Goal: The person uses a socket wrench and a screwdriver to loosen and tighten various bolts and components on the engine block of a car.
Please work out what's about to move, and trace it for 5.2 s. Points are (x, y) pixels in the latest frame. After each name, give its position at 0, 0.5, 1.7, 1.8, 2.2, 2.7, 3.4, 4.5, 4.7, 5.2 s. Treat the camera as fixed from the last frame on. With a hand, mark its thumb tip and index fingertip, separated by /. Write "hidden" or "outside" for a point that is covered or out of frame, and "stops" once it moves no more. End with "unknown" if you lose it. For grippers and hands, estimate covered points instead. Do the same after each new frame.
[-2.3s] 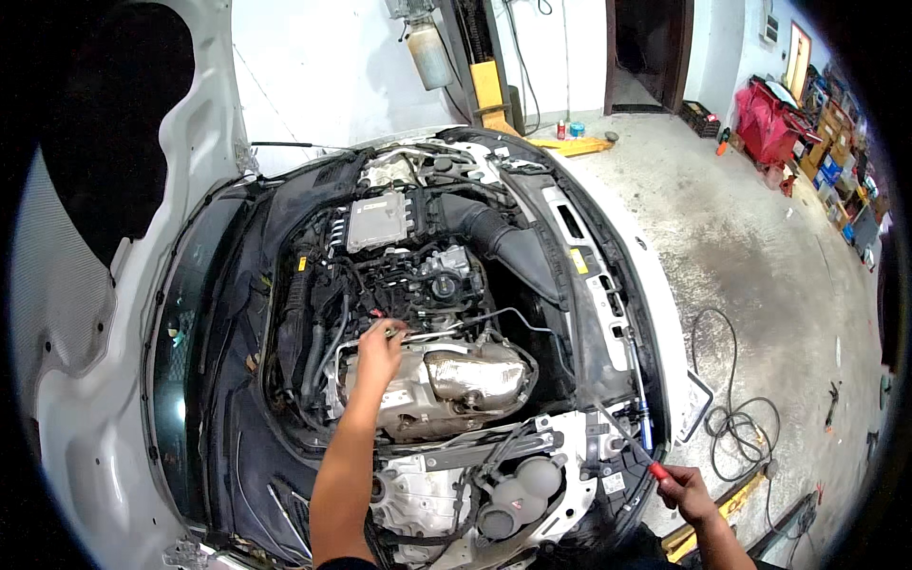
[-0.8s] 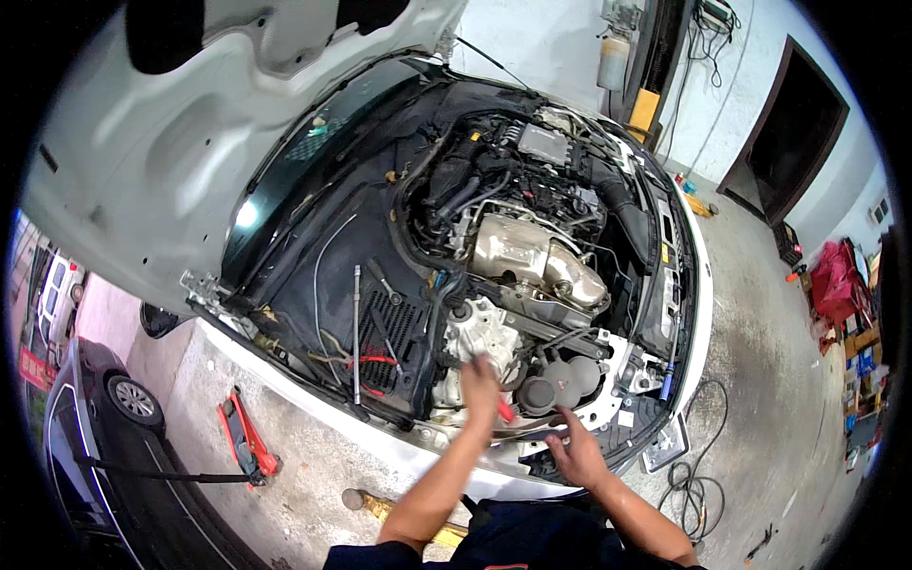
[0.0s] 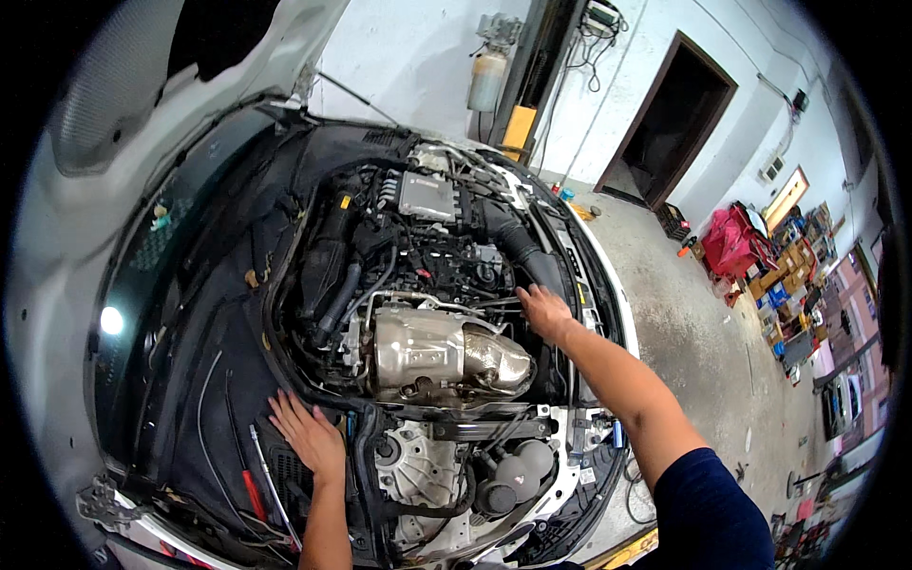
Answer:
left hand: (313, 411)/(292, 394) (339, 432)/(334, 416) (313, 426)/(303, 414) (317, 424)/(307, 412) stops
right hand: (530, 308)/(524, 290) (485, 289)/(487, 287) (484, 286)/(485, 284) (488, 286)/(492, 288) (479, 284)/(486, 282) (471, 282)/(477, 278) (474, 286)/(470, 281) (488, 278)/(490, 275) (484, 281)/(481, 274) (485, 282)/(481, 280)

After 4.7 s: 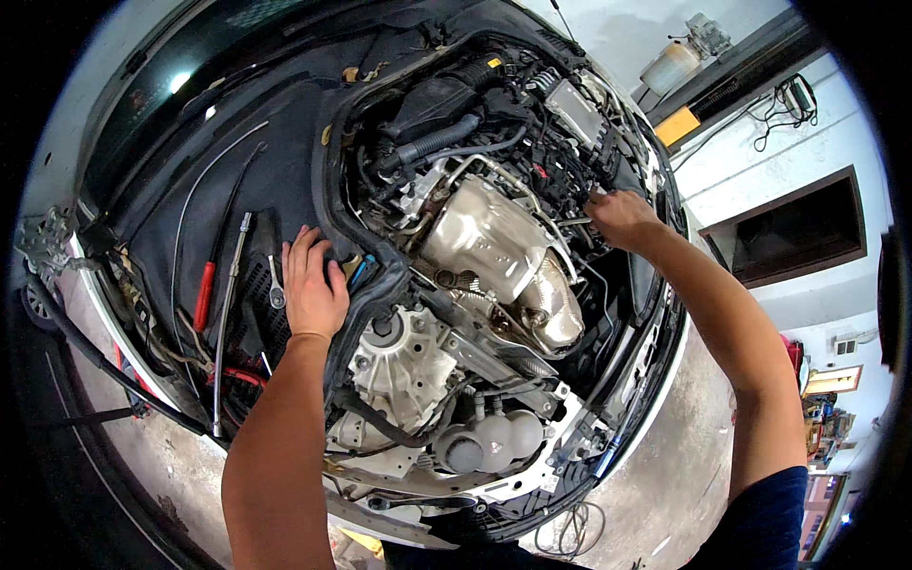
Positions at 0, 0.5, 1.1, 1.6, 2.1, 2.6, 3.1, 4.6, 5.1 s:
left hand: (328, 265)/(325, 244) (330, 265)/(326, 245) (329, 264)/(327, 244) (330, 263)/(328, 244) (333, 263)/(330, 244) (333, 265)/(329, 244) (337, 265)/(332, 245) (347, 268)/(345, 247) (332, 263)/(330, 244)
right hand: (598, 224)/(598, 216) (599, 226)/(596, 222) (594, 216)/(603, 219) (595, 225)/(603, 222) (600, 222)/(604, 225) (595, 220)/(602, 220) (592, 217)/(597, 215) (590, 208)/(598, 201) (620, 218)/(625, 241)

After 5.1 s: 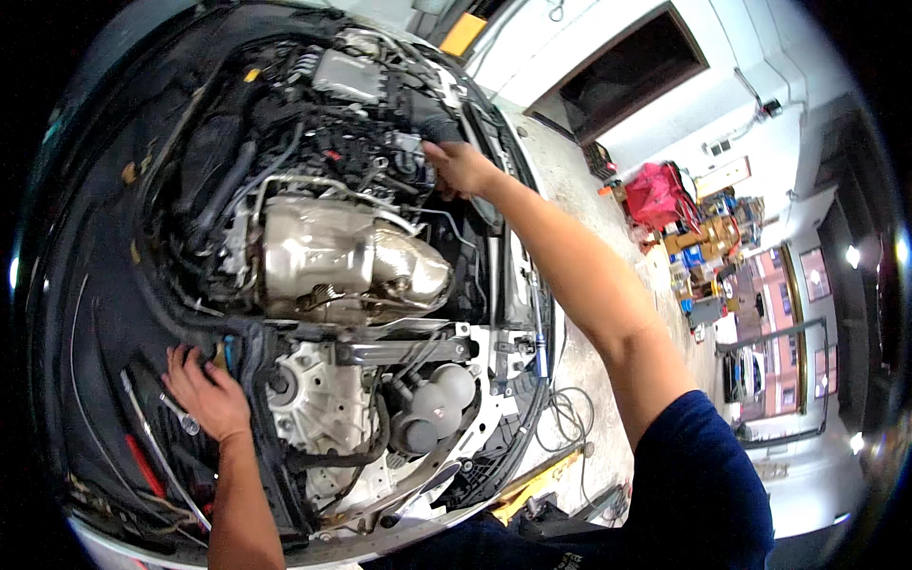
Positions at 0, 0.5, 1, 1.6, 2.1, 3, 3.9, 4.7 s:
blue-handled socket wrench: (540, 335) (538, 349) (529, 243) (457, 161) (383, 76) (392, 245) (459, 149) (260, 185)
left hand: (203, 365)/(191, 349) (191, 375)/(175, 363) (196, 371)/(182, 356) (205, 374)/(192, 359) (205, 373)/(192, 358) (210, 366)/(196, 355) (471, 165)/(472, 151) (197, 172)/(184, 176)
right hand: (423, 158)/(441, 173) (523, 310)/(536, 311) (565, 191)/(527, 203) (387, 144)/(404, 171) (365, 173)/(370, 160) (335, 155)/(338, 166) (439, 318)/(433, 297) (498, 321)/(518, 311)

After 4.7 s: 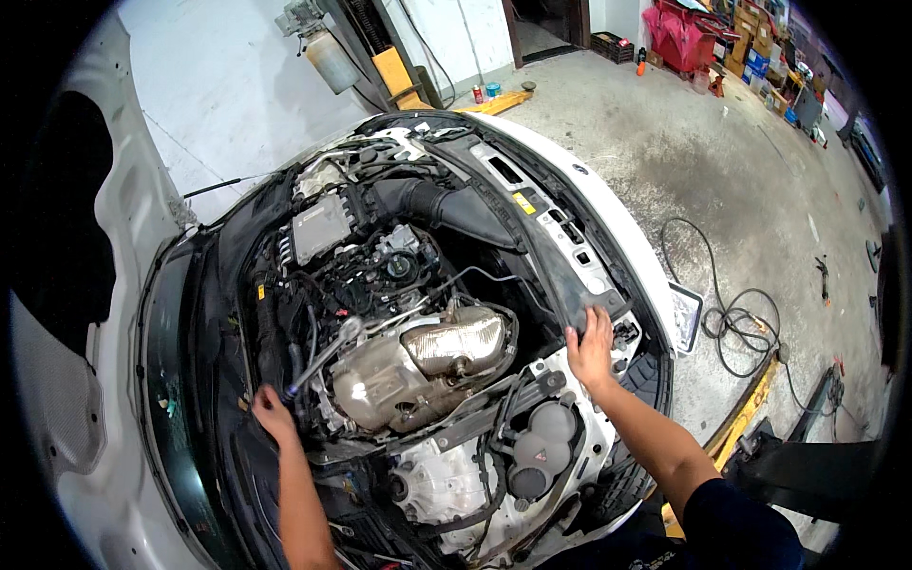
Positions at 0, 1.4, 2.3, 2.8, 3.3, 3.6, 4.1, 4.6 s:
blue-handled socket wrench: (319, 361) (295, 370) (422, 378) (296, 335) (340, 243) (383, 256) (417, 350) (395, 252)
left hand: (275, 386)/(271, 390) (268, 392)/(268, 370) (461, 409)/(454, 375) (284, 338)/(291, 329) (340, 288)/(352, 262) (369, 307)/(360, 282) (382, 314)/(357, 310) (403, 297)/(400, 296)
right hand: (571, 335)/(587, 312) (559, 339)/(576, 321) (556, 337)/(572, 323) (559, 336)/(575, 322) (560, 336)/(575, 323) (561, 334)/(576, 318) (406, 354)/(419, 314) (373, 340)/(374, 300)

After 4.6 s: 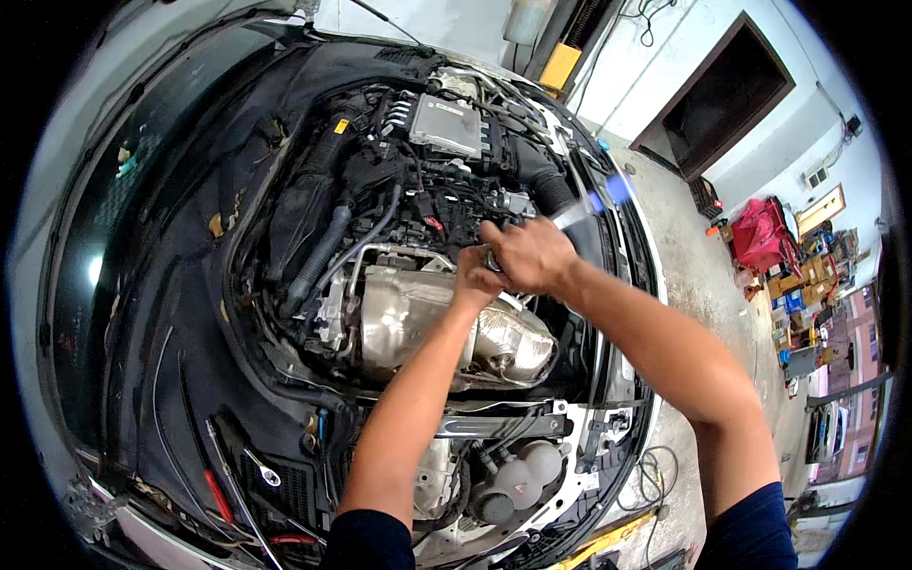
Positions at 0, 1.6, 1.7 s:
blue-handled socket wrench: (559, 222) (539, 206) (536, 182)
right hand: (479, 282)/(500, 243) (476, 263)/(504, 255) (482, 266)/(507, 251)

